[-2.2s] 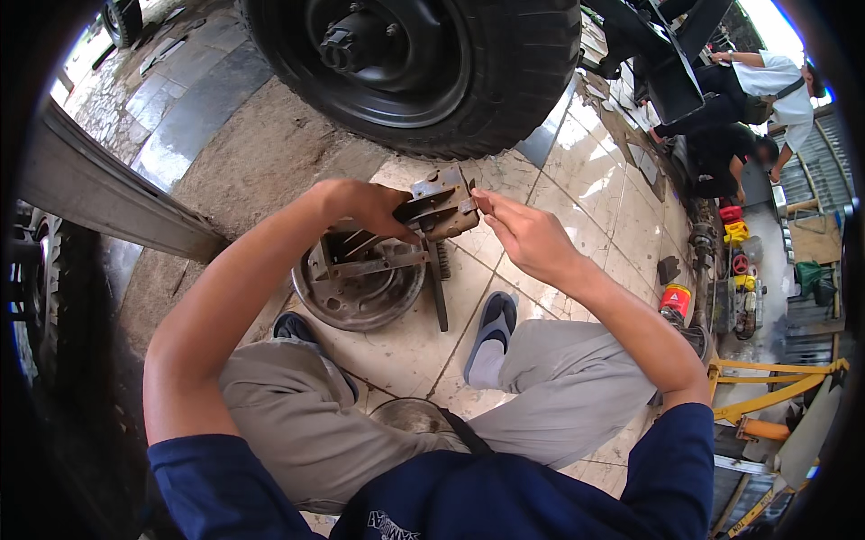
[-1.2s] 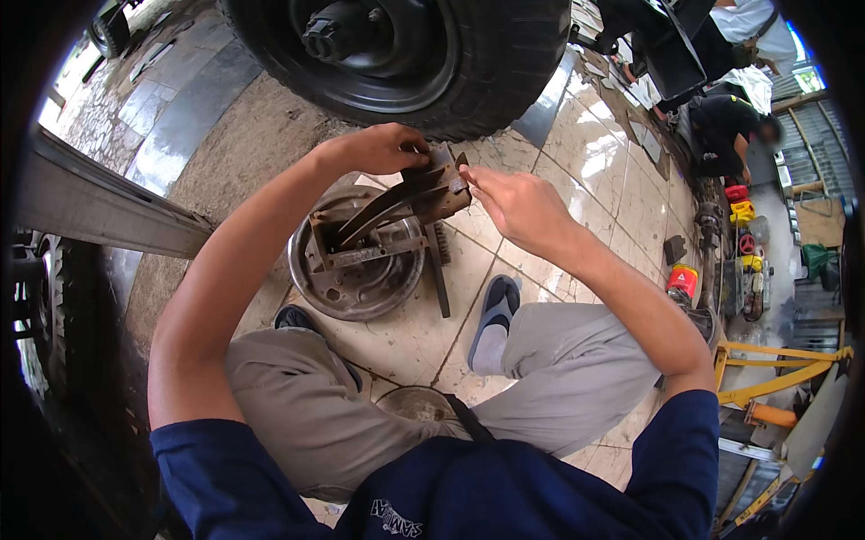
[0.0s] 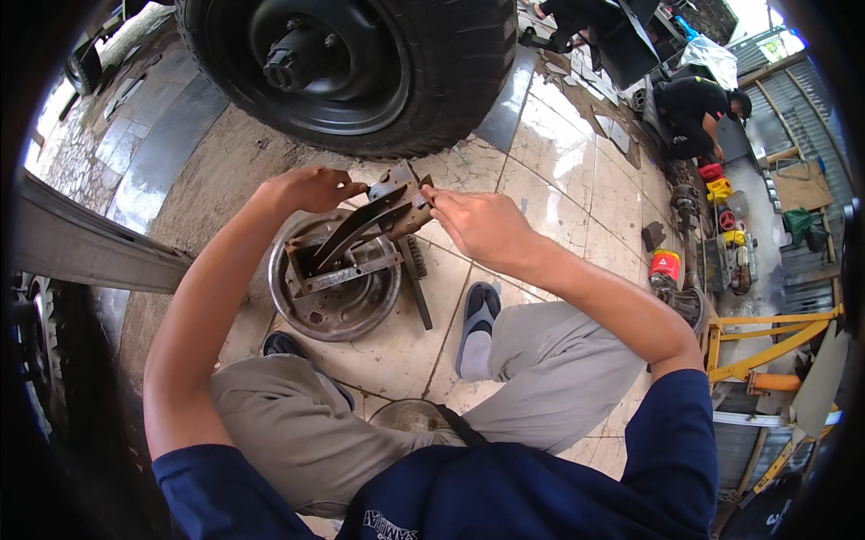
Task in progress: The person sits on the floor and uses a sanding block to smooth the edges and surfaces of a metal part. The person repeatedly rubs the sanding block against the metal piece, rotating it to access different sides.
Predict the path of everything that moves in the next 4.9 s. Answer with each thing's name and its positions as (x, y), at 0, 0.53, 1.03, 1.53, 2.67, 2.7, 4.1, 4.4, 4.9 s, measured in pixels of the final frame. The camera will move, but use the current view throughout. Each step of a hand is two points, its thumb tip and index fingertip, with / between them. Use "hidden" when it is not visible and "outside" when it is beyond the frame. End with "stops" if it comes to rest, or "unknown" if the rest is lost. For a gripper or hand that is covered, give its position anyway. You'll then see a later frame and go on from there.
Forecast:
rusty metal pedal bracket: (365, 229) (360, 235) (360, 234) (355, 235) (360, 232) (359, 233) (359, 233) (356, 232) (350, 240)
gray-brown sandpaper piece: (427, 190) (426, 189) (420, 189) (415, 188) (418, 194) (415, 194) (411, 206) (412, 210) (437, 198)
left hand: (362, 187)/(347, 187) (321, 222)/(319, 206) (328, 226)/(323, 206) (335, 220)/(330, 208) (386, 244)/(350, 231) (386, 244)/(349, 231) (370, 239)/(347, 229) (378, 241)/(349, 225) (382, 245)/(355, 223)
right hand: (434, 215)/(427, 193) (436, 216)/(426, 192) (434, 215)/(422, 190) (431, 216)/(419, 193) (432, 216)/(406, 190) (432, 216)/(407, 190) (435, 223)/(403, 202) (440, 224)/(406, 201) (456, 205)/(417, 192)

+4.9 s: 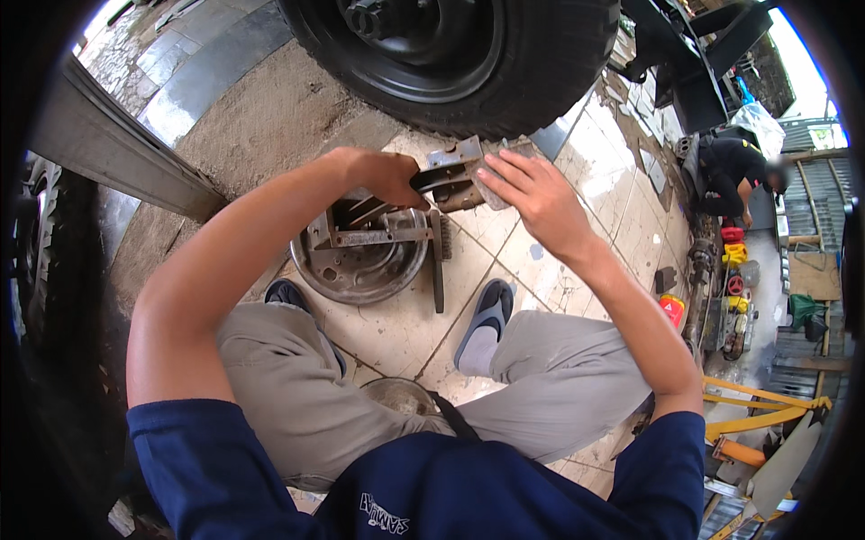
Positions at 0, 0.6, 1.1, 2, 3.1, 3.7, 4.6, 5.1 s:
gray-brown sandpaper piece: (500, 181) (498, 172) (493, 169) (483, 157) (493, 176) (491, 180) (501, 170) (514, 173)
left hand: (429, 213)/(402, 184) (422, 209)/(388, 183) (409, 201)/(389, 193) (414, 201)/(397, 189) (429, 206)/(406, 182) (428, 204)/(404, 183) (425, 201)/(401, 181) (402, 197)/(391, 184)
right hand: (516, 194)/(484, 170) (519, 195)/(495, 160) (505, 209)/(493, 161) (504, 200)/(483, 155) (510, 198)/(482, 172) (505, 210)/(482, 191) (517, 193)/(485, 184) (545, 190)/(504, 167)

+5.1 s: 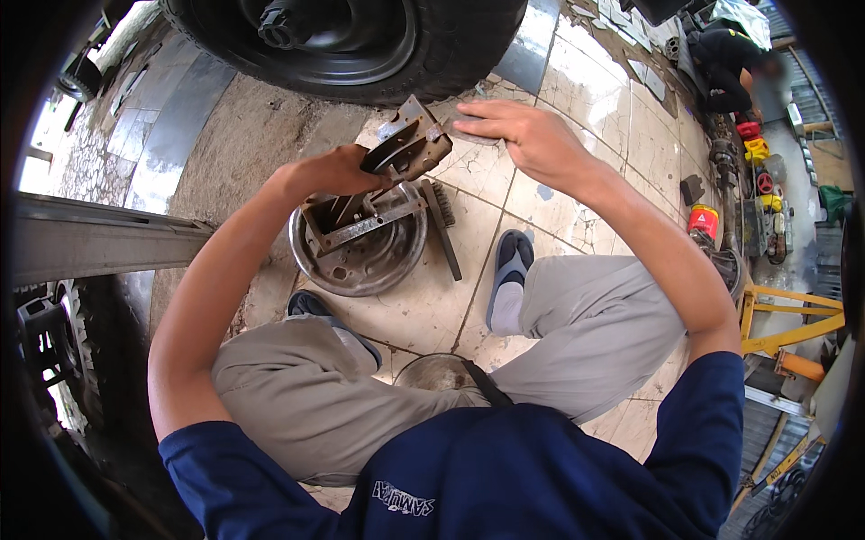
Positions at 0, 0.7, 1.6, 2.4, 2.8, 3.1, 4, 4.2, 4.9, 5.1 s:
gray-brown sandpaper piece: (473, 126) (458, 132) (439, 147) (436, 138) (437, 140) (431, 141) (444, 149) (446, 144) (459, 139) (464, 126)
right hand: (513, 132)/(460, 123) (498, 143)/(440, 126) (481, 155)/(424, 143) (477, 150)/(427, 121) (474, 161)/(424, 128) (475, 160)/(421, 127) (484, 164)/(436, 126) (476, 158)/(437, 123) (482, 154)/(439, 125) (498, 141)/(456, 113)

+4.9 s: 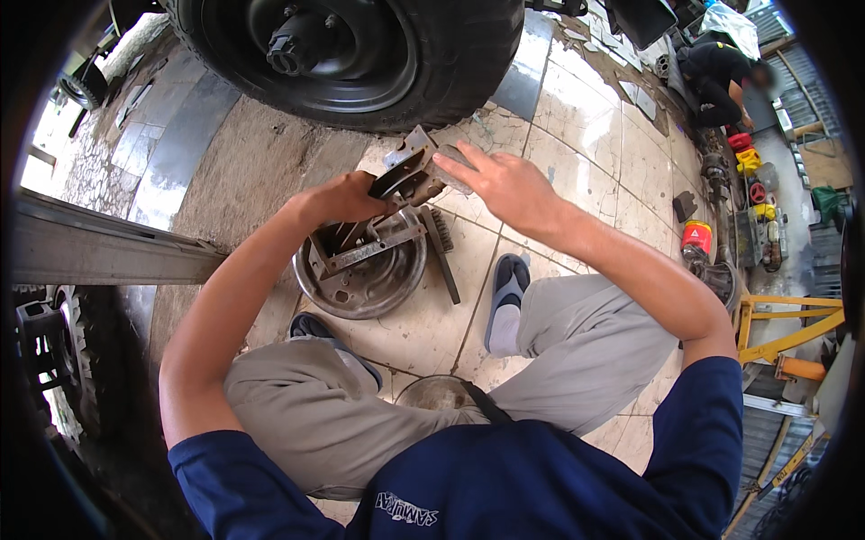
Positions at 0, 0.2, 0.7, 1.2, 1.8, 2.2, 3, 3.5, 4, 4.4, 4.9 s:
left hand: (395, 208)/(364, 201) (394, 212)/(361, 204) (394, 213)/(367, 204) (395, 213)/(370, 205) (393, 215)/(363, 200) (395, 221)/(360, 199) (380, 235)/(366, 210) (377, 237)/(370, 216) stops
right hand: (477, 182)/(437, 156) (492, 169)/(452, 143) (474, 175)/(430, 154) (476, 187)/(429, 159) (472, 195)/(437, 165) (458, 191)/(439, 155) (450, 209)/(412, 188) (452, 206)/(425, 185) (447, 206)/(428, 186) (460, 202)/(432, 182) (466, 192)/(435, 168)

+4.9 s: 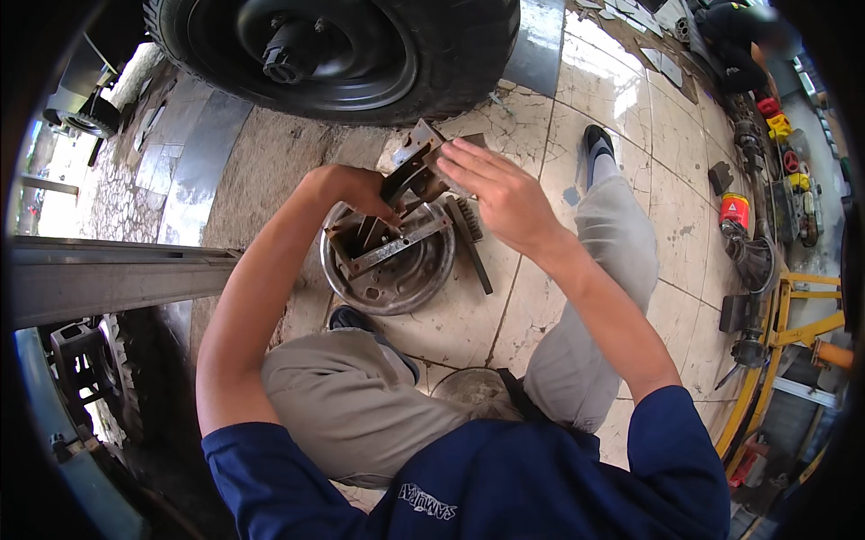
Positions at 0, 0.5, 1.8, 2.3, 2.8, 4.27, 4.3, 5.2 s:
gray-brown sandpaper piece: (459, 159) (455, 163) (459, 155) (461, 151) (461, 151) (468, 171) (471, 175) (470, 182)
left hand: (396, 228)/(395, 211) (397, 230)/(395, 213) (399, 224)/(397, 211) (396, 221)/(395, 206) (400, 223)/(392, 208) (414, 235)/(398, 214) (416, 234)/(399, 214) (419, 153)/(410, 147)
right hand: (483, 182)/(446, 161) (470, 192)/(435, 172) (483, 181)/(437, 162) (491, 169)/(448, 143) (488, 180)/(449, 152) (496, 202)/(458, 178) stops

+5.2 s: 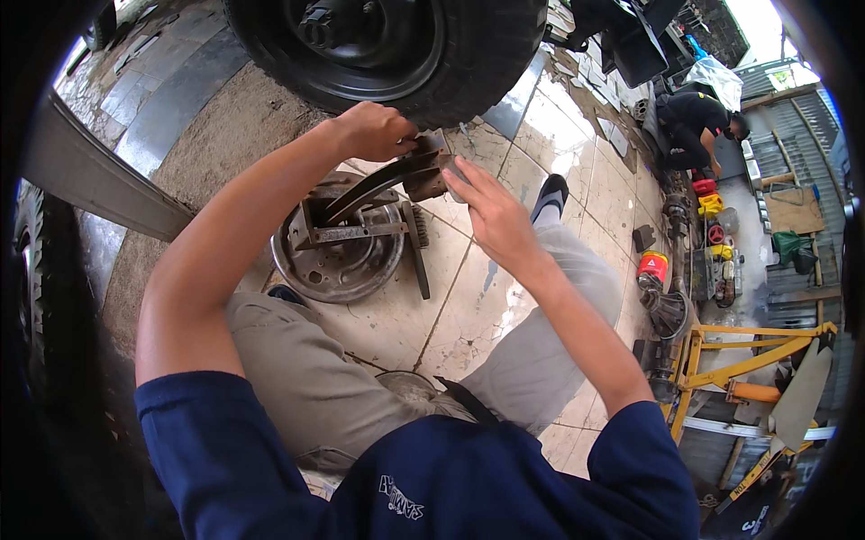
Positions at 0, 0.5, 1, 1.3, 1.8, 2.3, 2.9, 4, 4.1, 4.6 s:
gray-brown sandpaper piece: (457, 180) (455, 174) (463, 175) (450, 156) (450, 156) (445, 149) (446, 136) (465, 166) (475, 157) (465, 162)
left hand: (411, 147)/(400, 142) (402, 151)/(395, 143) (386, 162)/(376, 181) (394, 212)/(378, 196) (395, 211)/(374, 197) (393, 216)/(374, 204) (395, 209)/(375, 192) (397, 211)/(374, 196) (400, 212)/(373, 197) (410, 205)/(361, 191)
right hand: (474, 203)/(446, 174) (469, 203)/(442, 174) (477, 202)/(456, 168) (474, 188)/(449, 154) (478, 180)/(449, 153) (473, 172)/(446, 146) (463, 162)/(437, 132) (475, 186)/(446, 162) (485, 176)/(458, 150) (470, 197)/(439, 179)

